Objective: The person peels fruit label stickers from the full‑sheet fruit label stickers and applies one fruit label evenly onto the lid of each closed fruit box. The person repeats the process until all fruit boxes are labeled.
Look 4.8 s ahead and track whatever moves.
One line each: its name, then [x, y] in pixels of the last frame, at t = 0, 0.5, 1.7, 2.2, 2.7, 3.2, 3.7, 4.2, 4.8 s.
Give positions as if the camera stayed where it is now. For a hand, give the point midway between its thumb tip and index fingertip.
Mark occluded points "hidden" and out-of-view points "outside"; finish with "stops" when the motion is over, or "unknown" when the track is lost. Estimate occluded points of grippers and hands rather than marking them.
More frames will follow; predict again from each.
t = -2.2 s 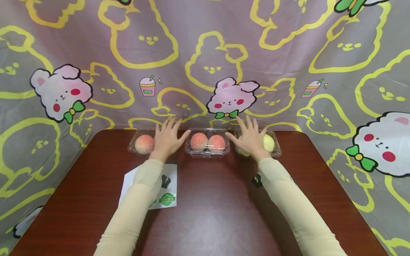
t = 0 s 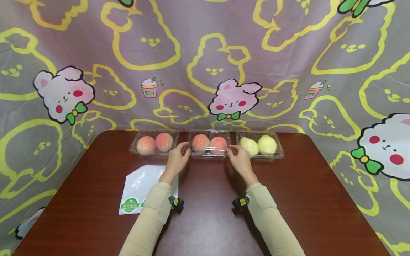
clear plastic box of peaches: [209, 144] [209, 145] [210, 150] [210, 151] [211, 155] [211, 159] stops
left hand: [189, 146] [188, 148] [185, 150] [186, 151] [184, 153] [184, 155] [186, 158] [186, 161] [186, 162]
right hand: [229, 148] [230, 149] [234, 156] [233, 158] [234, 162] stops

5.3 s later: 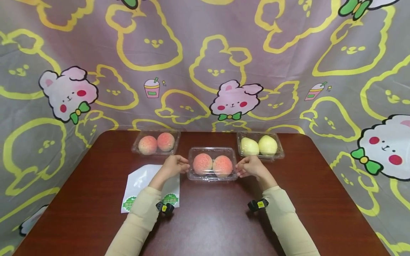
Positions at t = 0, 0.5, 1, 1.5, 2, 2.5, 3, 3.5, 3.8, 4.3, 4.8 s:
clear plastic box of peaches: [213, 164] [213, 167] [213, 171] stops
left hand: [187, 165] [187, 169] [187, 172] [187, 174] [187, 174] [187, 171] [182, 165] [171, 163] [163, 161] [150, 165] [143, 171]
right hand: [236, 168] [237, 172] [238, 175] [238, 178] [239, 178] [240, 174] [239, 168] [237, 168] stops

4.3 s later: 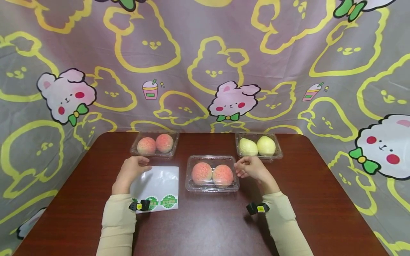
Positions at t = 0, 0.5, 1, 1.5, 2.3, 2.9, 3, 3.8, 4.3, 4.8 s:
white sheet of fruit label stickers: [151, 188] [151, 189] [152, 190] [152, 187] [156, 174] [158, 155] [159, 155] [163, 151] [173, 148] [182, 153]
green round fruit label: [169, 201] [169, 201] [171, 204] [171, 202] [175, 189] [178, 169] [178, 169] [184, 165] [193, 162] [202, 168]
left hand: [149, 166] [141, 172] [140, 174] [139, 172] [138, 158] [135, 146] [137, 144] [138, 138] [147, 137] [157, 139]
right hand: [235, 166] [236, 165] [237, 165] [237, 165] [234, 163] [230, 162] [228, 162] [218, 161] [213, 164] [210, 168]

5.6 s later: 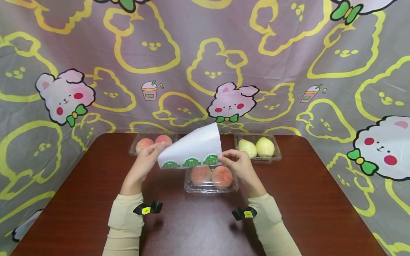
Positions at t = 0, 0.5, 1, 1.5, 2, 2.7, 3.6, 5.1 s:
white sheet of fruit label stickers: [192, 149] [196, 148] [195, 148] [194, 148] [196, 149] [198, 152] [200, 148] [201, 151]
green round fruit label: [212, 160] [216, 153] [217, 152] [216, 153] [217, 154] [219, 157] stops
left hand: [166, 145] [171, 149] [172, 149] [171, 149] [173, 149] [176, 150] [178, 148] [180, 149]
right hand: [220, 158] [224, 153] [226, 149] [224, 152] [221, 152] stops

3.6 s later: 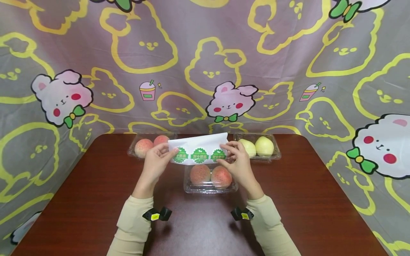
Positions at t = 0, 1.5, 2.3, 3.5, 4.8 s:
white sheet of fruit label stickers: [199, 149] [200, 152] [198, 152] [192, 148] [185, 149]
left hand: [176, 149] [178, 149] [176, 148] [170, 146] [163, 146]

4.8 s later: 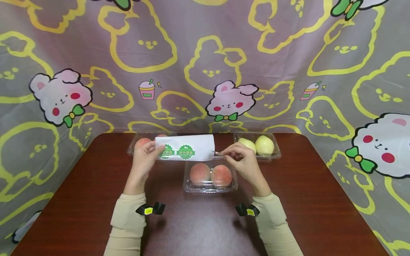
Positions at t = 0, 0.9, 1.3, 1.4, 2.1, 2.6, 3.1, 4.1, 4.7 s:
white sheet of fruit label stickers: [184, 148] [166, 152] [159, 157] [157, 158] [149, 172] [149, 174] [148, 174] [150, 171] [150, 171]
left hand: [163, 145] [144, 148] [137, 152] [136, 153] [129, 166] [129, 172] [125, 172] [133, 160] [159, 157]

